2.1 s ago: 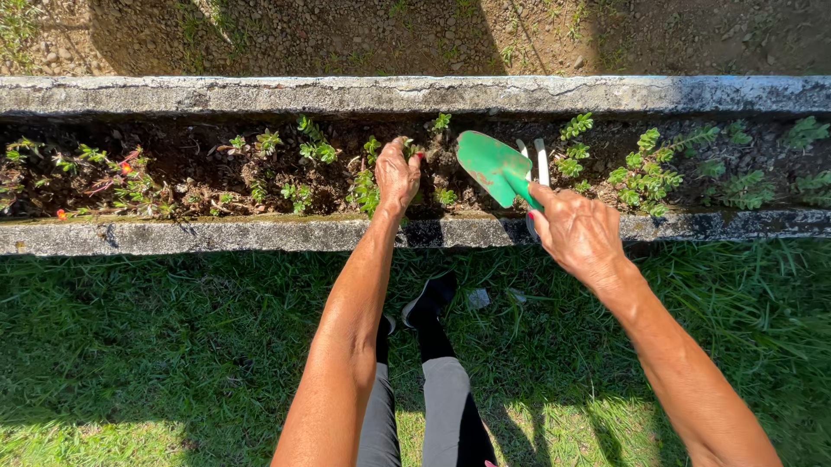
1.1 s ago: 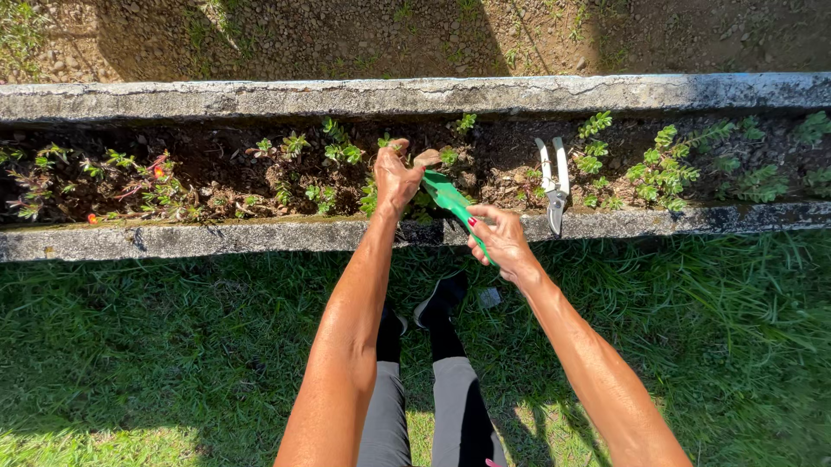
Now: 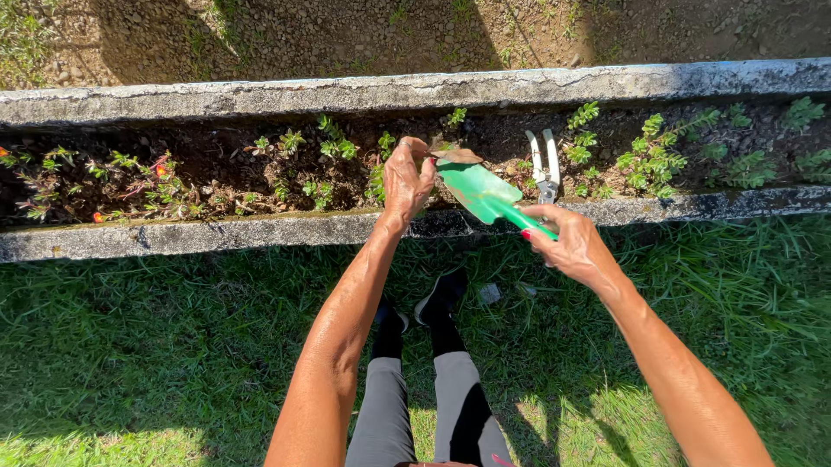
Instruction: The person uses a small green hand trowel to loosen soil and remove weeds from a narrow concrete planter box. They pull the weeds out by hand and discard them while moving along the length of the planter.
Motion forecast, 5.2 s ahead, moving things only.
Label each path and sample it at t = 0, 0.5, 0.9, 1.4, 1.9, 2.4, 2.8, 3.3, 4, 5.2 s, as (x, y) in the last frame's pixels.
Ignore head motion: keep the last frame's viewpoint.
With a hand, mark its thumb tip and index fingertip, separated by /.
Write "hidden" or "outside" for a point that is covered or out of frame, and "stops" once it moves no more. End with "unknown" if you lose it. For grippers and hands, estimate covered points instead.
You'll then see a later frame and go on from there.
green hand trowel: (488, 195) (520, 176) (523, 178) (498, 189) (513, 186) (519, 178) (477, 193) (506, 196) (554, 183) (700, 144)
white-handled pruning shears: (545, 173) (545, 173) (545, 173) (545, 173) (545, 173) (545, 173) (545, 173) (545, 173) (545, 173) (704, 191)
left hand: (430, 163)/(424, 152) (432, 162)/(432, 171) (448, 176)/(437, 168) (447, 181)/(434, 170) (437, 181)/(427, 169) (411, 170)/(413, 180) (418, 183)/(414, 163) (447, 174)/(442, 157) (510, 180)/(511, 163) (641, 169)/(634, 170)
right hand: (527, 233)/(524, 213) (550, 205)/(549, 183) (556, 213)/(554, 182) (530, 184)/(526, 182) (557, 207)/(549, 193) (562, 195)/(552, 179) (505, 185)/(502, 184) (554, 223)/(548, 198) (572, 239)/(581, 209) (703, 207)/(722, 176)

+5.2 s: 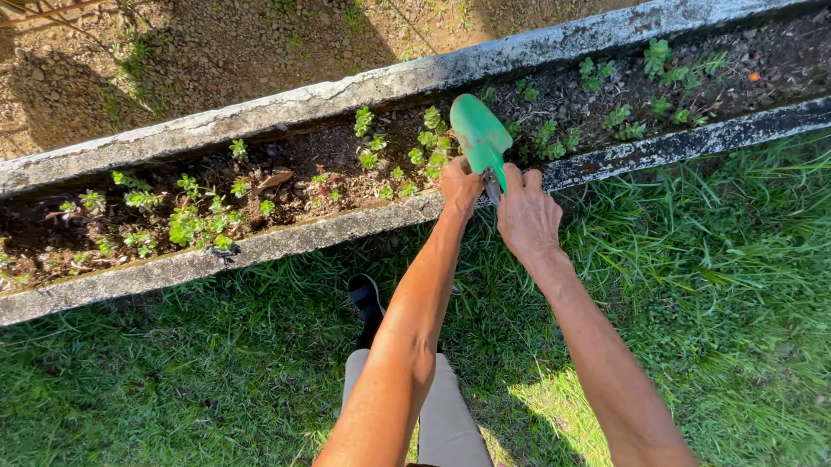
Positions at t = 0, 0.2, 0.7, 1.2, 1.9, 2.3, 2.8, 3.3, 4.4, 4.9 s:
green hand trowel: (483, 139) (483, 133) (394, 188) (396, 176) (367, 152) (350, 159) (353, 165) (389, 191) (380, 207) (365, 210)
white-handled pruning shears: (491, 185) (492, 179) (499, 148) stops
left hand: (484, 164)/(483, 166) (483, 166)/(478, 168) (348, 177)/(331, 160) (365, 180)/(337, 154) (311, 178)/(314, 156) (322, 169)/(316, 156) (306, 173)/(310, 154) (349, 210)/(314, 178) (312, 188)/(310, 194) (319, 190)/(327, 198)
right hand: (503, 199)/(512, 167) (502, 197)/(509, 166) (433, 216)/(425, 197) (432, 200)/(422, 180) (419, 169)/(394, 159) (390, 183)/(372, 160) (400, 178)/(383, 166) (419, 179)/(415, 172) (406, 202)/(403, 199) (387, 199)/(386, 198)

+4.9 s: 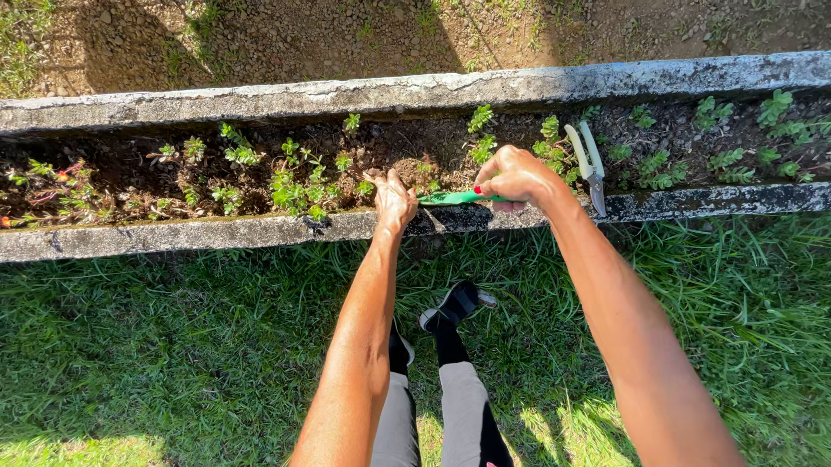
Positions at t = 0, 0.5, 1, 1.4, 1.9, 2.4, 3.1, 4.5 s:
green hand trowel: (454, 198) (474, 202) (536, 173) (527, 186) (550, 147) (535, 143) (540, 155) (545, 135)
left hand: (388, 172)/(391, 181) (407, 171)/(404, 156) (466, 169)/(445, 146) (483, 171)/(448, 147) (447, 148)/(441, 128) (457, 159)/(447, 132) (452, 143)/(452, 133) (444, 161)/(427, 123)
right hand: (482, 191)/(478, 189) (520, 227)/(510, 201) (564, 194)/(559, 176) (545, 219)/(539, 200) (572, 193)/(574, 162) (576, 192)/(568, 160) (564, 197)/(567, 171) (600, 179)/(587, 141)

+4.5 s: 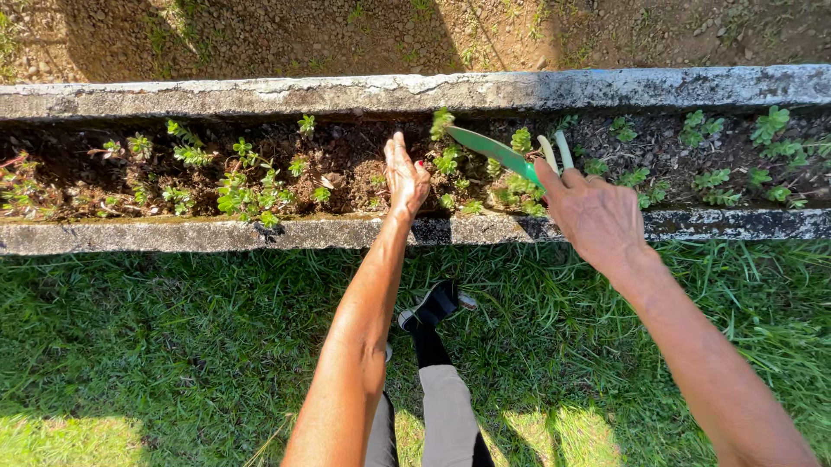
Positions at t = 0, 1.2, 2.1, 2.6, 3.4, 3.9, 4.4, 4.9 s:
green hand trowel: (499, 153) (437, 154) (508, 184) (499, 185) (497, 190) (504, 194) (518, 213) (561, 212)
left hand: (411, 167)/(393, 127) (412, 172)/(410, 153) (431, 184)/(432, 186) (433, 190)/(437, 186) (444, 179)/(452, 174) (441, 186)/(449, 175) (476, 181)/(486, 175) (530, 192)/(531, 175)
right hand: (554, 203)/(541, 163) (483, 161)/(483, 158) (556, 210)/(567, 197) (530, 214)/(535, 203) (525, 192)/(529, 201) (533, 213)/(537, 200) (539, 263)/(543, 236) (570, 270)/(580, 233)

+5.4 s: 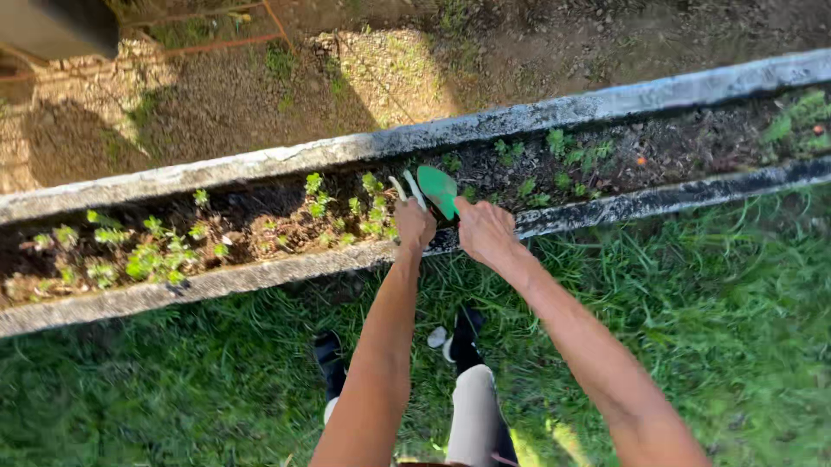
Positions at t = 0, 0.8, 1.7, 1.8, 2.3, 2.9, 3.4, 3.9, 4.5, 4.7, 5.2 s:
green hand trowel: (440, 192) (438, 178) (443, 187) (438, 200) (441, 196) (435, 200) (425, 178) (455, 201) (433, 209) (436, 206) (439, 214)
white-handled pruning shears: (409, 192) (427, 189) (478, 190) stops
left hand: (421, 203)/(411, 197) (434, 204)/(423, 187) (379, 194)/(381, 186) (354, 206)/(345, 193) (404, 207)/(372, 194) (394, 205)/(365, 188) (404, 202)/(365, 179) (382, 214)/(365, 200) (401, 219)/(380, 190) (384, 212)/(362, 182) (395, 219)/(381, 188)
right hand: (466, 222)/(465, 211) (467, 199)/(465, 191) (486, 221)/(477, 204) (476, 232)/(468, 213) (470, 217)/(468, 205) (476, 227)/(470, 205) (455, 208)/(455, 193) (489, 224)/(490, 206) (459, 234)/(459, 220) (474, 216)/(473, 204) (461, 223)/(461, 217)

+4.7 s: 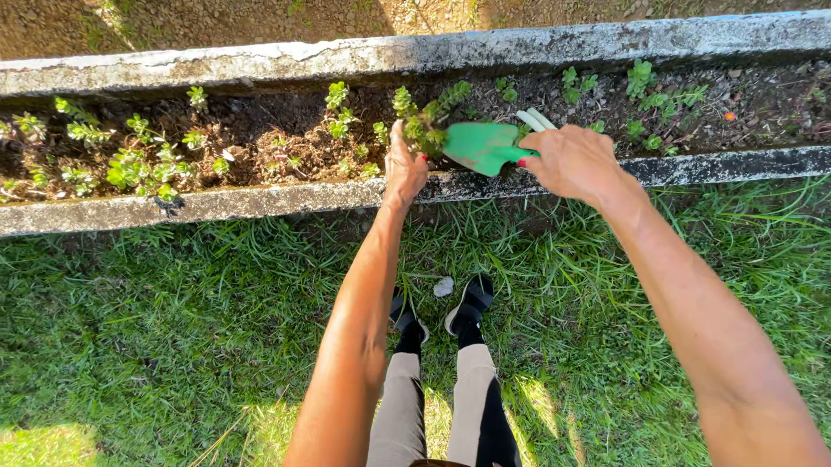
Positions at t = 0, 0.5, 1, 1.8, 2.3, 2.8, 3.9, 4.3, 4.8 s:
green hand trowel: (486, 148) (482, 159) (471, 169) (451, 177) (490, 176) (487, 155) (433, 83) (422, 90) (422, 99)
left hand: (416, 152)/(394, 114) (426, 162)/(413, 125) (419, 161)/(413, 128) (405, 165)/(404, 145) (393, 153)/(398, 136) (404, 153)/(391, 136) (415, 146)/(420, 126) (410, 139)/(377, 124) (402, 145)/(382, 125)
right hand: (529, 164)/(528, 149) (507, 171)/(506, 165) (491, 160)/(498, 170) (464, 170)/(460, 170) (539, 204)/(531, 173) (510, 184)/(510, 173) (482, 76)/(481, 72) (471, 83)/(465, 74) (476, 88)/(468, 78)

